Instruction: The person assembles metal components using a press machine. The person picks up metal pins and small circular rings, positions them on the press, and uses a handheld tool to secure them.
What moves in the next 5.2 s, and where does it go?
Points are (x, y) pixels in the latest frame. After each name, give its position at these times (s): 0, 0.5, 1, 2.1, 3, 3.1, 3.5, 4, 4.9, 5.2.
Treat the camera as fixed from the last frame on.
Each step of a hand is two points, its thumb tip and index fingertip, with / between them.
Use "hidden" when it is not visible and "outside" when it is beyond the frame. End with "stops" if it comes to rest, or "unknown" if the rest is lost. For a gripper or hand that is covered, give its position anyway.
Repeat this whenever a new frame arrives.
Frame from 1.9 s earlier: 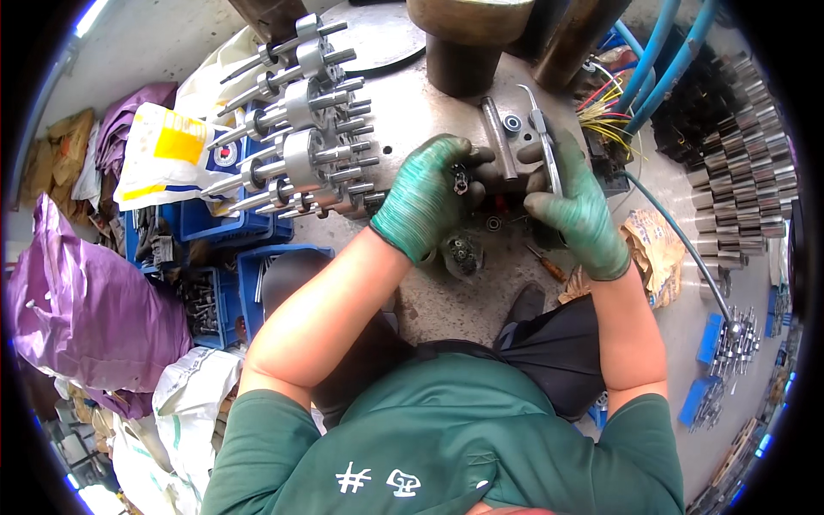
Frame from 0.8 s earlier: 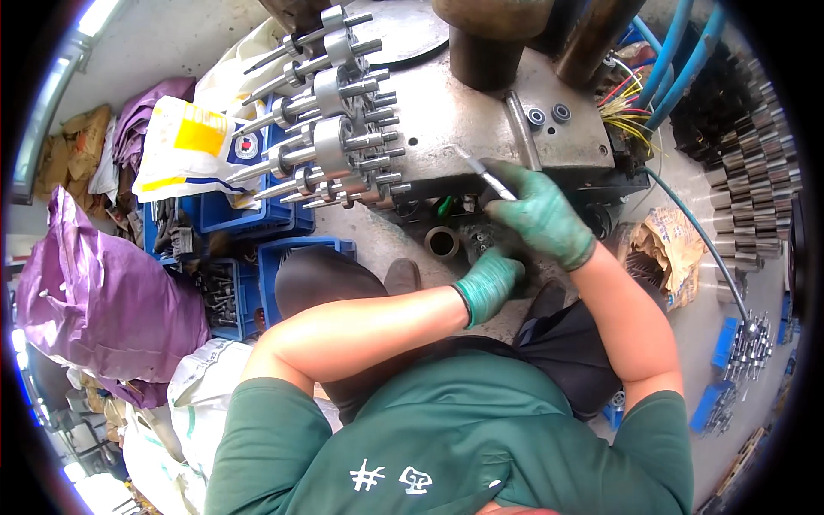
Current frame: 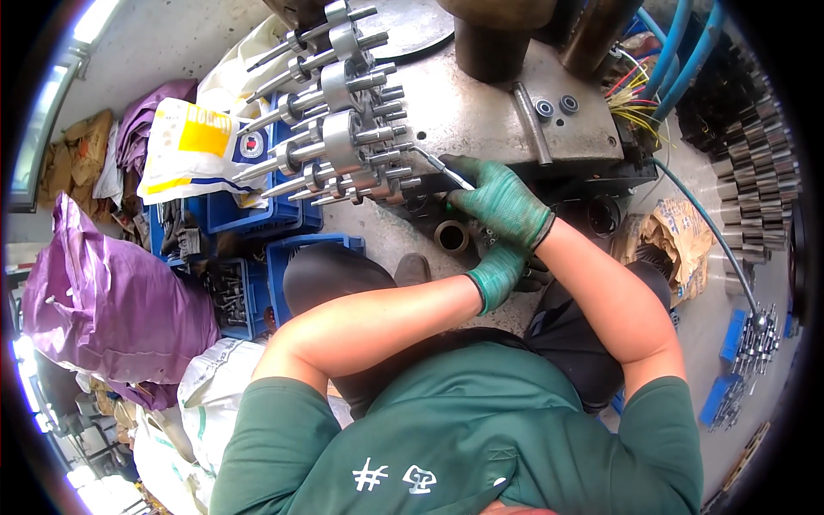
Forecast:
metal snap ring pliers: (451, 175) (445, 181) (491, 157) (536, 160) (528, 161) (528, 159) (523, 156) (470, 91) (454, 70) (448, 74)
bunch of small dark snap rings: hidden hidden hidden (472, 164) (468, 162) (468, 161) (463, 162) (482, 183) (509, 215) (508, 213)
left hand: (539, 242)/(543, 248) (516, 231)/(529, 227) (529, 229)/(534, 224) (472, 129)/(472, 131) (469, 130)/(469, 127) (468, 130)/(468, 128) (468, 133)/(467, 129) (510, 210)/(518, 188) (515, 193)/(520, 174) (513, 187)/(520, 172)
right hand: (455, 198)/(443, 163) (446, 202)/(438, 160) (488, 181)/(473, 159) (565, 197)/(549, 137) (556, 196)/(539, 140) (555, 195)/(538, 139) (555, 189)/(533, 137) (492, 133)/(463, 83) (471, 105)/(433, 59) (461, 107)/(428, 61)

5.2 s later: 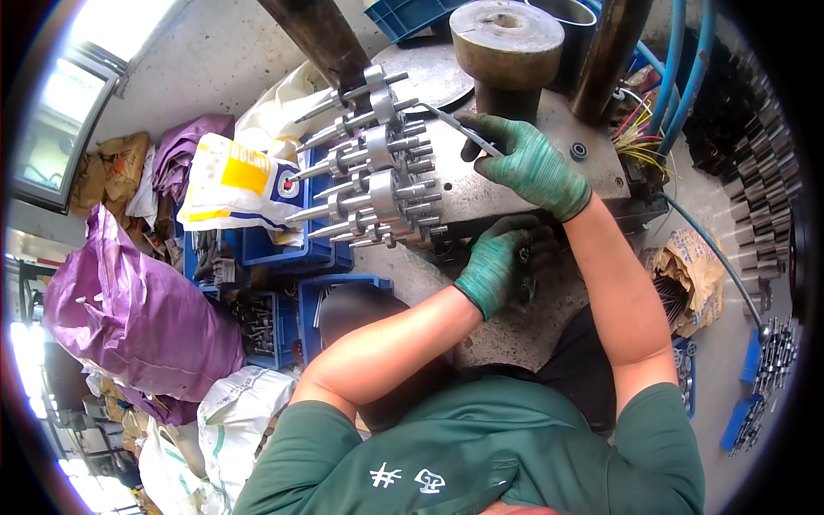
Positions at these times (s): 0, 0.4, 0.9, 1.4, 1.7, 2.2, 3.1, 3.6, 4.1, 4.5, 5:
metal snap ring pliers: (469, 133) (462, 135) (491, 148) (563, 187) (564, 198) (563, 205) (567, 202) (580, 192) (569, 190) (560, 199) (552, 209)
bunch of small dark snap rings: (524, 255) (519, 255) (511, 246) (518, 243) (524, 246) (535, 251) (532, 254) (530, 256) (526, 254) (501, 221) (496, 222)
left hand: (528, 232)/(534, 218) (525, 226)/(534, 216) (517, 217)/(528, 207) (523, 215)/(522, 206) (534, 220)/(536, 215) (537, 226)/(540, 220) (539, 229)/(544, 224) (531, 223)/(545, 218) (532, 214)/(542, 217) (494, 186)/(502, 186) (494, 188)/(502, 186)
right hand: (480, 163)/(451, 121) (472, 166)/(450, 121) (484, 189)/(484, 132) (548, 225)/(541, 190) (548, 233)/(544, 202) (559, 233)/(554, 206) (563, 232)/(557, 174) (561, 224)/(552, 184) (551, 216)/(560, 182) (583, 239)/(569, 182) (582, 234)/(561, 198)

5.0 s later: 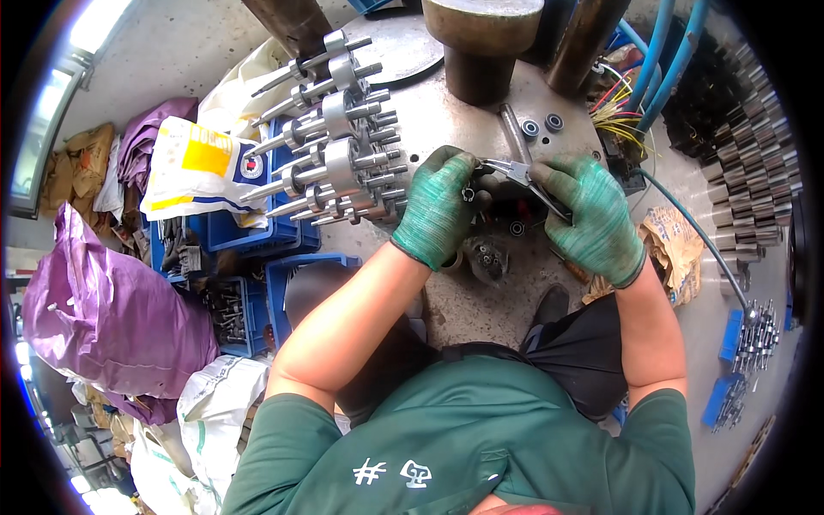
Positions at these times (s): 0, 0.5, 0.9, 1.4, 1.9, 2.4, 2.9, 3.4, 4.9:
metal snap ring pliers: (528, 180) (526, 182) (503, 148) (429, 133) (430, 125) (424, 129) (422, 132) (441, 137) (524, 187)
bunch of small dark snap rings: (467, 194) (466, 196) (481, 221) (498, 256) hidden hidden hidden hidden (470, 195)
left hand: (465, 158)/(474, 157) (466, 160)/(475, 161) (481, 201)/(487, 186) (512, 239)/(514, 222) (510, 230)/(520, 223) (515, 228)/(518, 221) (516, 228)/(515, 225) (508, 211)/(509, 210) (467, 165)/(476, 162)
right hand: (560, 208)/(538, 169) (561, 207)/(536, 171) (515, 177)/(492, 136) (438, 156)/(426, 124) (436, 148)/(426, 122) (431, 147)/(419, 119) (427, 149)/(419, 118) (432, 160)/(441, 120) (560, 214)/(535, 172)

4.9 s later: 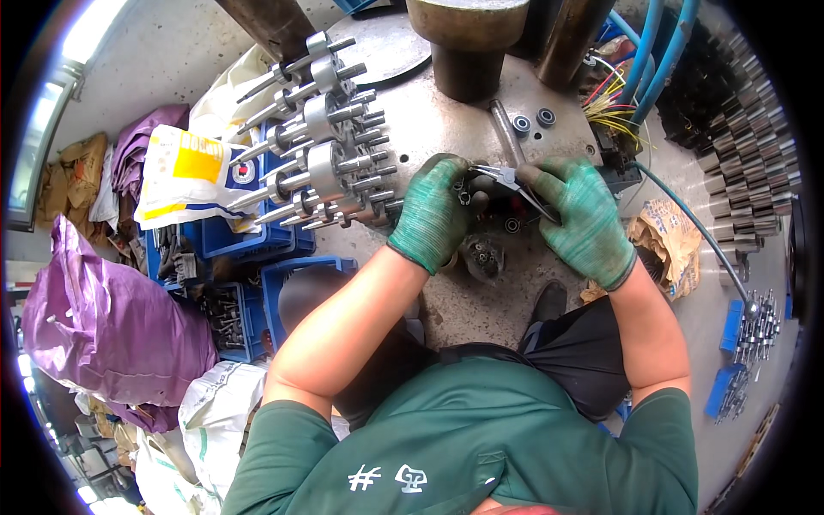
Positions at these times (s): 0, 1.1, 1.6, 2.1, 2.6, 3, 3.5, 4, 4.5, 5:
metal snap ring pliers: (516, 184) (425, 150) (422, 148) (416, 157) (506, 128) (531, 190) (523, 196) (519, 181) (430, 157) (415, 156)
bunch of small dark snap rings: (462, 194) (486, 252) (484, 249) (482, 248) (476, 232) (470, 215) (462, 215) (459, 208) (493, 271) hidden
left hand: (458, 164)/(467, 160) (491, 224)/(499, 217) (494, 218)/(496, 211) (470, 204)/(482, 206) (487, 205)/(491, 200) (471, 181)/(476, 181) (460, 178)/(464, 179) (462, 181)/(467, 183) (501, 250)/(511, 239) (499, 246)/(508, 240)
right hand: (554, 211)/(527, 169) (439, 173)/(423, 142) (433, 172)/(414, 143) (417, 177)/(408, 143) (498, 172)/(500, 115) (557, 223)/(539, 171) (550, 210)/(529, 177) (549, 206)/(525, 167) (433, 173)/(432, 160) (422, 171)/(418, 165)

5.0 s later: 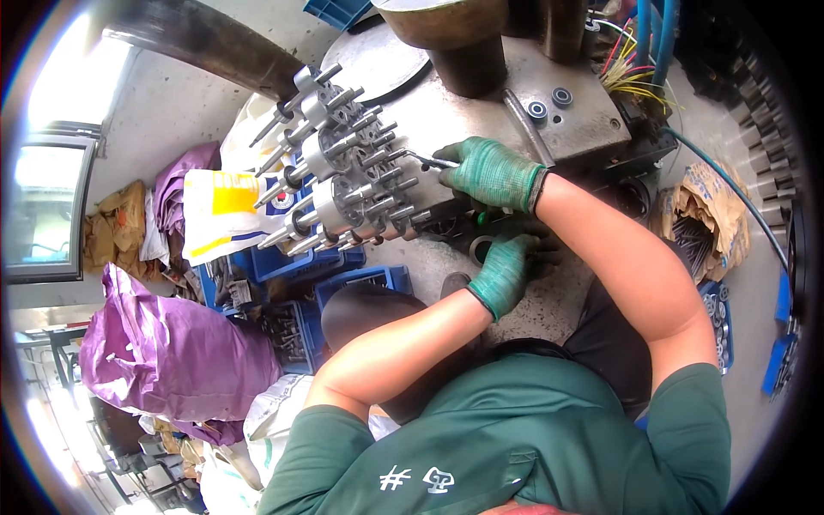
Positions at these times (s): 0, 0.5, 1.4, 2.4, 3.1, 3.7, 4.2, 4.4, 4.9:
metal snap ring pliers: (435, 162) (434, 164) (557, 131) (560, 162) (554, 191) (553, 194) (554, 189) (552, 135) (406, 83)
bunch of small dark snap rings: hidden hidden (517, 232) (514, 217) hidden hidden (508, 196) (500, 203) (531, 226)
left hand: (537, 240)/(546, 232) (542, 240)/(548, 232) (512, 208)/(525, 193) (509, 184)/(512, 170) (509, 191)/(520, 184) (508, 192)/(516, 177) (498, 183)/(511, 168) (492, 177)/(507, 163) (533, 206)/(541, 192)
right hand: (444, 177)/(441, 170) (434, 178)/(432, 165) (551, 164)/(532, 137) (589, 214)/(562, 143) (602, 206)/(557, 179) (598, 205)/(554, 182) (598, 199)/(554, 177) (570, 166)/(537, 124) (425, 113)/(405, 76)

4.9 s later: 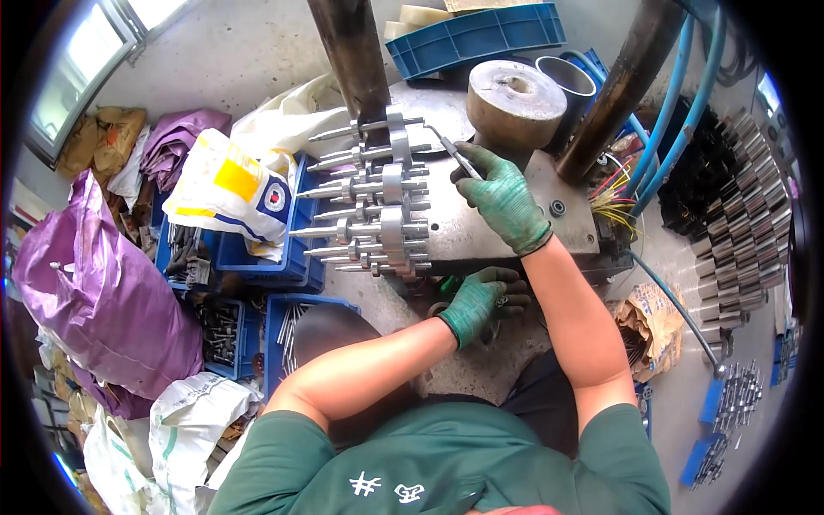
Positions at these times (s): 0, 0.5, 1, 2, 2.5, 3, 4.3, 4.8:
metal snap ring pliers: (457, 154) (457, 147) (446, 155) (555, 240) (567, 249) (560, 252) (558, 248) (552, 238)
bunch of small dark snap rings: (500, 301) (502, 303) (498, 302) (500, 273) (508, 283) hidden (517, 298) (496, 276)
left hand: (507, 285)/(515, 276) (509, 285)/(516, 275) (507, 276)/(516, 271) (511, 248)/(517, 243) (524, 260)/(525, 253) (525, 265)/(527, 257) (528, 274)/(536, 273) (506, 250)/(508, 248)
right hand: (463, 184)/(456, 148) (461, 171)/(452, 147) (451, 177)/(440, 151) (529, 264)/(536, 243) (544, 269)/(552, 252) (541, 268)/(549, 254) (546, 277)/(539, 236) (545, 276)/(550, 218)

